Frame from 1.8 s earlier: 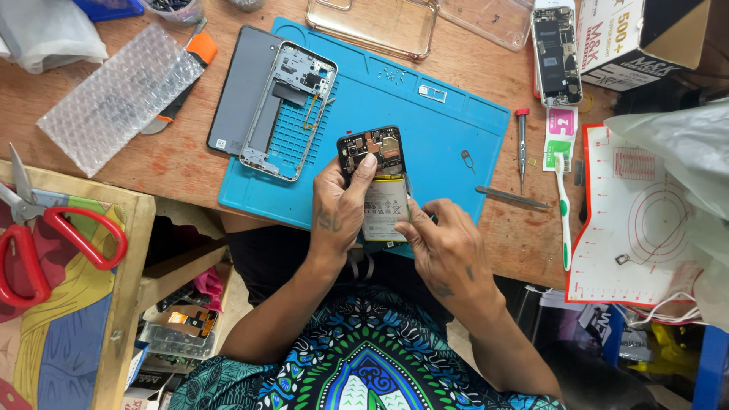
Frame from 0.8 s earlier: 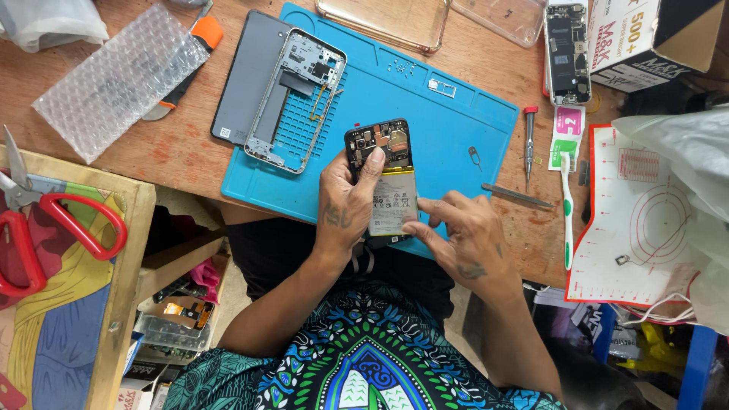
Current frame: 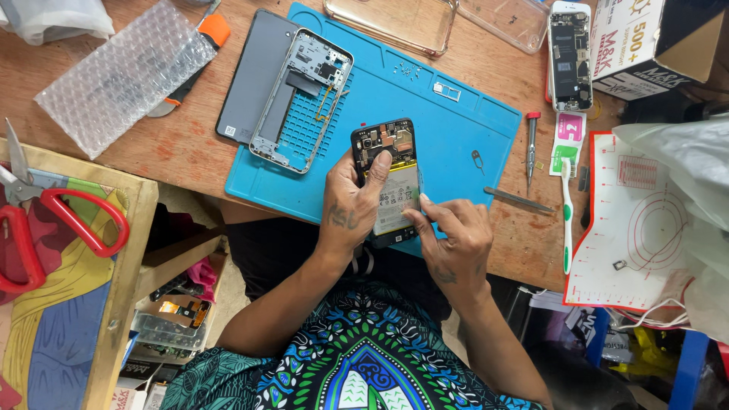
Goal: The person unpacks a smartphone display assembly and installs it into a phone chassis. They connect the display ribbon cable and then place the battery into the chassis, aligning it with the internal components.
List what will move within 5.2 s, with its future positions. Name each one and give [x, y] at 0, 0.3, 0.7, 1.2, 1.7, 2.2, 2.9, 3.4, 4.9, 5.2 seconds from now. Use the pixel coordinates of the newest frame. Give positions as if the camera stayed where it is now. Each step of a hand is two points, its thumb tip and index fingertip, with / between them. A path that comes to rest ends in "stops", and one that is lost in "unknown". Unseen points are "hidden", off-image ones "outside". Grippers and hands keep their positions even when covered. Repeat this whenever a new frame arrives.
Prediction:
black phone chassis with exposed circuit board: [388, 181] [390, 181] [394, 186] [397, 195] [396, 198] stops
silver phone battery with yellow edge: [396, 197] [394, 198] [397, 204] [399, 214] stops
left hand: [390, 157]/[397, 155] [396, 167]/[397, 153] [399, 169]/[401, 158] [391, 172]/[404, 158] [388, 172]/[399, 158] [396, 170]/[397, 156] [401, 178]/[402, 159] [393, 190]/[399, 162] [401, 180]/[399, 162] [392, 185]/[396, 161]
right hand: [408, 211]/[421, 199] [407, 210]/[430, 194] [409, 215]/[421, 202] [412, 182]/[409, 172] [423, 187]/[405, 175] [427, 198]/[402, 175] [413, 177]/[417, 143] [410, 184]/[413, 147] [405, 184]/[411, 141] [404, 184]/[409, 139]

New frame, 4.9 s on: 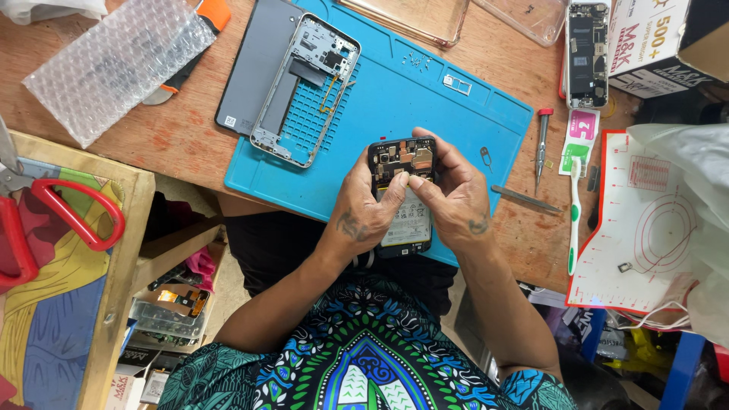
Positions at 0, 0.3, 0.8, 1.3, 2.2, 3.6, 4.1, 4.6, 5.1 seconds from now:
left hand: [406, 175]/[404, 155] [397, 180]/[401, 155] [400, 183]/[399, 157] [401, 185]/[400, 160] [405, 185]/[405, 159] [406, 189]/[405, 161] [400, 190]/[405, 158] [401, 188]/[407, 155] [386, 182]/[396, 139]
right hand: [410, 179]/[418, 134] [409, 179]/[416, 132] [406, 180]/[413, 133] [407, 181]/[414, 133] [425, 186]/[427, 149] [418, 188]/[425, 159] [417, 185]/[427, 160] [413, 185]/[425, 160] [394, 206]/[422, 150]

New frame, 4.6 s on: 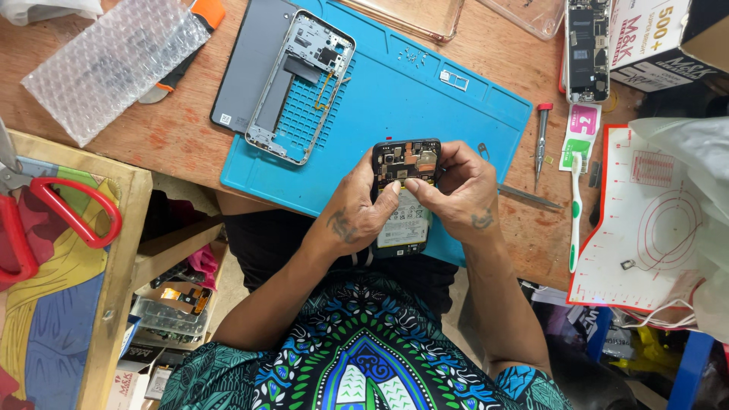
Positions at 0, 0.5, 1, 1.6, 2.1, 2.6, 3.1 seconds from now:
black phone chassis with exposed circuit board: [404, 197] [398, 187] [398, 179] [403, 177] [414, 176] [415, 178] [423, 184]
silver phone battery with yellow edge: [403, 215] [400, 203] [401, 196] [410, 196] [419, 194] [422, 196] [428, 204]
left hand: [398, 186]/[404, 152] [383, 180]/[393, 136] [364, 145]/[399, 136] [378, 174]/[401, 133] [402, 201]/[397, 124] [400, 202]/[404, 133] [402, 215]/[412, 145]
right hand: [410, 182]/[423, 157] [390, 204]/[418, 147] [374, 220]/[390, 153] [384, 220]/[399, 154] [399, 217]/[411, 153] [399, 222]/[414, 158] [402, 232]/[420, 168]

